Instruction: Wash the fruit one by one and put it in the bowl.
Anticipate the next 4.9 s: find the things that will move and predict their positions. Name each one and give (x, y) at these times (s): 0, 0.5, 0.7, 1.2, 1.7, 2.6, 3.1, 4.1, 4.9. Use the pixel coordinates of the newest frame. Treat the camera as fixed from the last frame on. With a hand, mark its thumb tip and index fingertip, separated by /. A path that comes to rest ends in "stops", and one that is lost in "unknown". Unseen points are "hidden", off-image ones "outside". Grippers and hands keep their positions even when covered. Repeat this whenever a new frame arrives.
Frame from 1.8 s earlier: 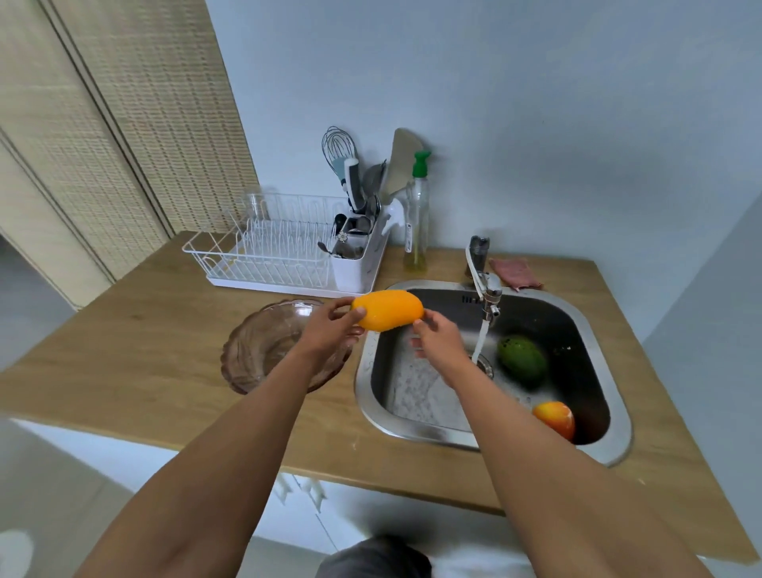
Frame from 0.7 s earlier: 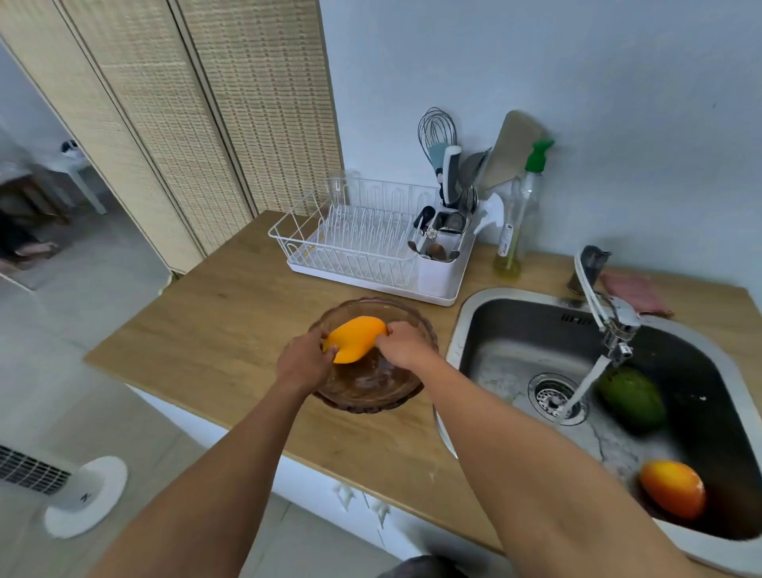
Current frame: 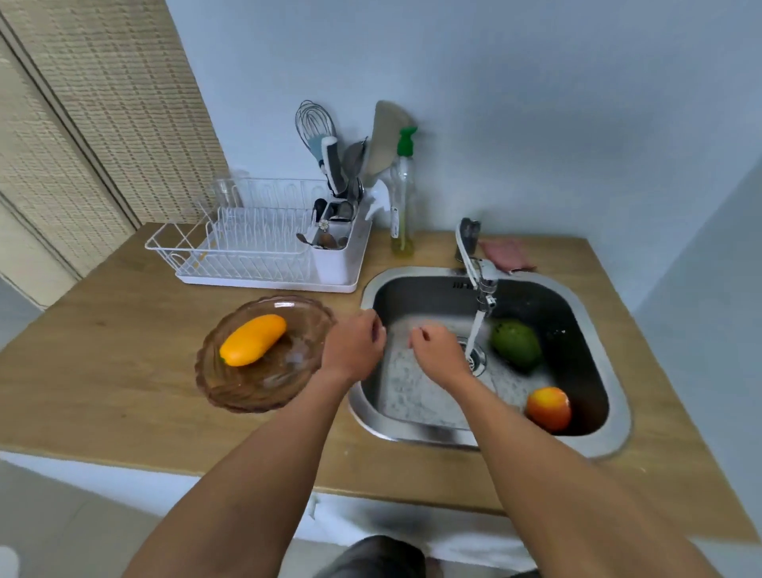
orange-red peach: (549, 409) (548, 401) (545, 403) (526, 395) (465, 360) (471, 354) (470, 354) (473, 344) (437, 345)
left hand: (383, 325)/(377, 334) (507, 388)/(503, 390) (507, 402)/(499, 396) (471, 399)/(467, 399) (453, 353)/(454, 353) (454, 332)/(469, 353) (448, 327)/(464, 357) (455, 314)/(466, 356) (421, 332)/(409, 336)
right hand: (416, 334)/(413, 354) (544, 393)/(555, 379) (540, 403)/(554, 378) (514, 392)/(534, 371) (463, 365)/(473, 348) (476, 345)/(474, 334) (484, 337)/(472, 344) (484, 328)/(472, 346) (444, 346)/(441, 346)

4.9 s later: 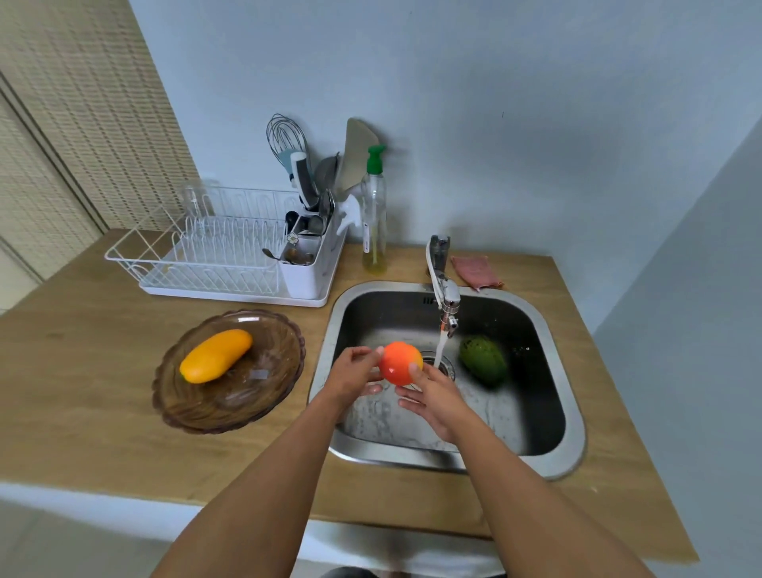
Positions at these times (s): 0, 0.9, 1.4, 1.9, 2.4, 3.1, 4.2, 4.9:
orange-red peach: (401, 364) (392, 364) (391, 350) (317, 325) (229, 382) (220, 395) (248, 388) (248, 388)
left hand: (385, 351)/(375, 353) (392, 378)/(383, 342) (383, 368)/(375, 343) (297, 327)/(295, 320) (198, 391)/(197, 389) (206, 370)/(207, 368) (447, 387)/(445, 396) (428, 384)/(427, 390)
right hand: (408, 365)/(407, 364) (395, 387)/(405, 352) (396, 374)/(402, 341) (319, 332)/(328, 307) (222, 385)/(238, 358) (261, 356)/(255, 364) (487, 381)/(485, 383) (466, 368)/(487, 331)

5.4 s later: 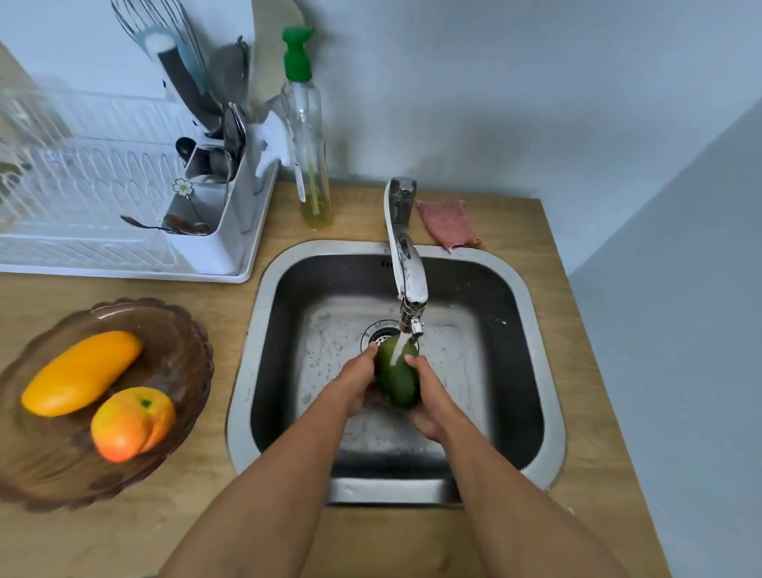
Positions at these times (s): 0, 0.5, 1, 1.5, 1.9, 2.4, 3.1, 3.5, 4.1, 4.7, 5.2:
green avocado: (398, 371) (392, 368) (400, 368) (388, 361) (382, 371) (385, 389) (349, 414) (343, 398) (319, 311) (337, 221) (348, 229)
left hand: (377, 345)/(392, 361) (378, 340)/(379, 344) (387, 333)/(410, 342) (391, 342)/(396, 349) (397, 363)/(378, 342) (381, 392)/(378, 360) (339, 416)/(340, 381) (334, 416)/(329, 366) (311, 297)/(317, 274) (335, 195)/(328, 199) (345, 203)/(340, 209)
right hand: (400, 361)/(385, 364) (419, 348)/(395, 355) (423, 343)/(421, 349) (413, 339)/(381, 341) (404, 342)/(394, 342) (380, 402)/(393, 362) (348, 431)/(357, 376) (346, 423)/(364, 362) (315, 312)/(334, 275) (386, 207)/(402, 177) (384, 210)/(397, 195)

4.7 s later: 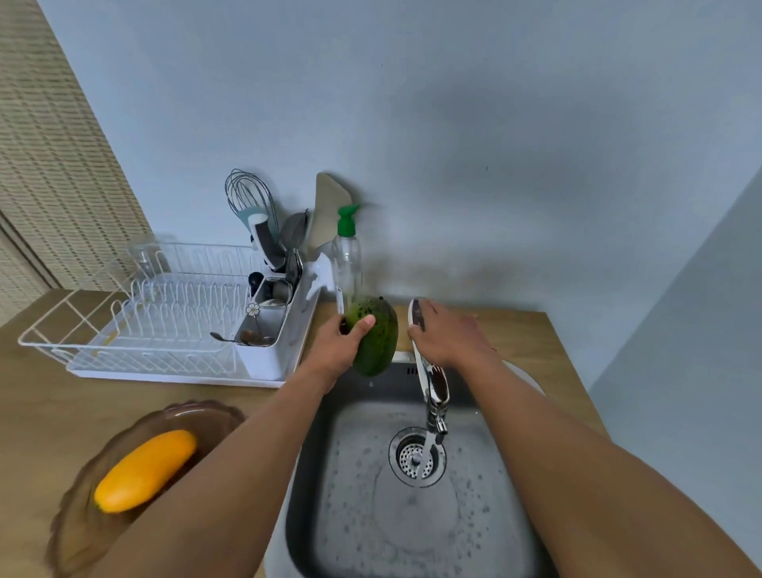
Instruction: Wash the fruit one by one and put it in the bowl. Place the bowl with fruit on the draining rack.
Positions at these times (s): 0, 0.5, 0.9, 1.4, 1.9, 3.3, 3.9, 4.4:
orange-red peach: (184, 521) (184, 521) (184, 521) (184, 521) (184, 521) (158, 535) (148, 540) (155, 542)
green avocado: (371, 335) (380, 341) (383, 317) (385, 348) (349, 380) (210, 487) (197, 484) (205, 484)
brown glass bowl: (152, 491) (152, 491) (152, 491) (152, 491) (152, 491) (152, 491) (152, 491) (161, 509)
left hand: (371, 315)/(365, 318) (378, 321)/(374, 325) (381, 302)/(371, 299) (375, 352)/(369, 325) (266, 449)/(267, 435) (139, 558)/(151, 509) (119, 531)/(122, 502) (116, 457)/(109, 441)
right hand: (411, 323)/(422, 300) (409, 326)/(419, 313) (385, 325)/(406, 289) (369, 378)/(405, 307) (325, 407)/(368, 335) (177, 489)/(240, 440) (207, 466)/(219, 448) (249, 487)/(259, 482)

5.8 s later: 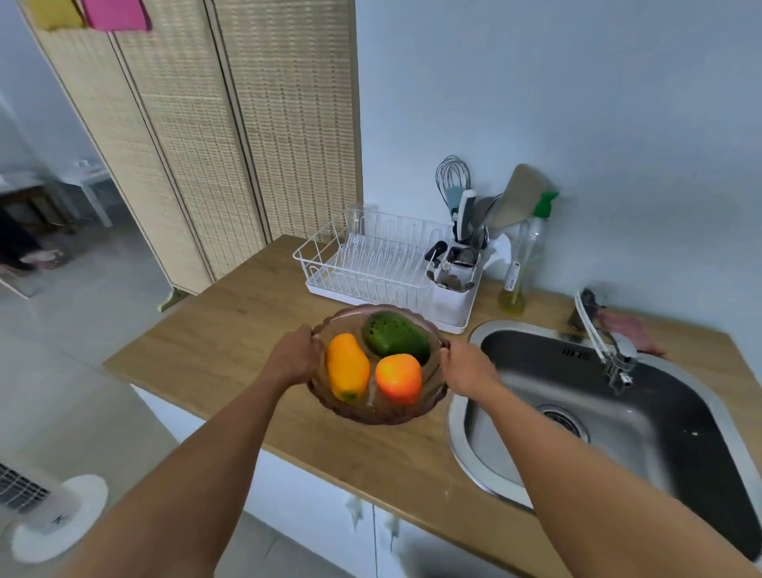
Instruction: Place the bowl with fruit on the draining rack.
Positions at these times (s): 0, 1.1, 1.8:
yellow mango: (348, 367) (364, 244) (364, 249)
orange-red peach: (399, 378) (401, 248) (400, 252)
green avocado: (396, 337) (396, 220) (394, 226)
brown glass bowl: (377, 364) (383, 227) (381, 231)
left hand: (316, 333)/(309, 343) (338, 224)/(335, 234) (344, 227)/(337, 242)
right hand: (443, 343)/(445, 355) (429, 221)/(436, 227) (423, 224)/(432, 230)

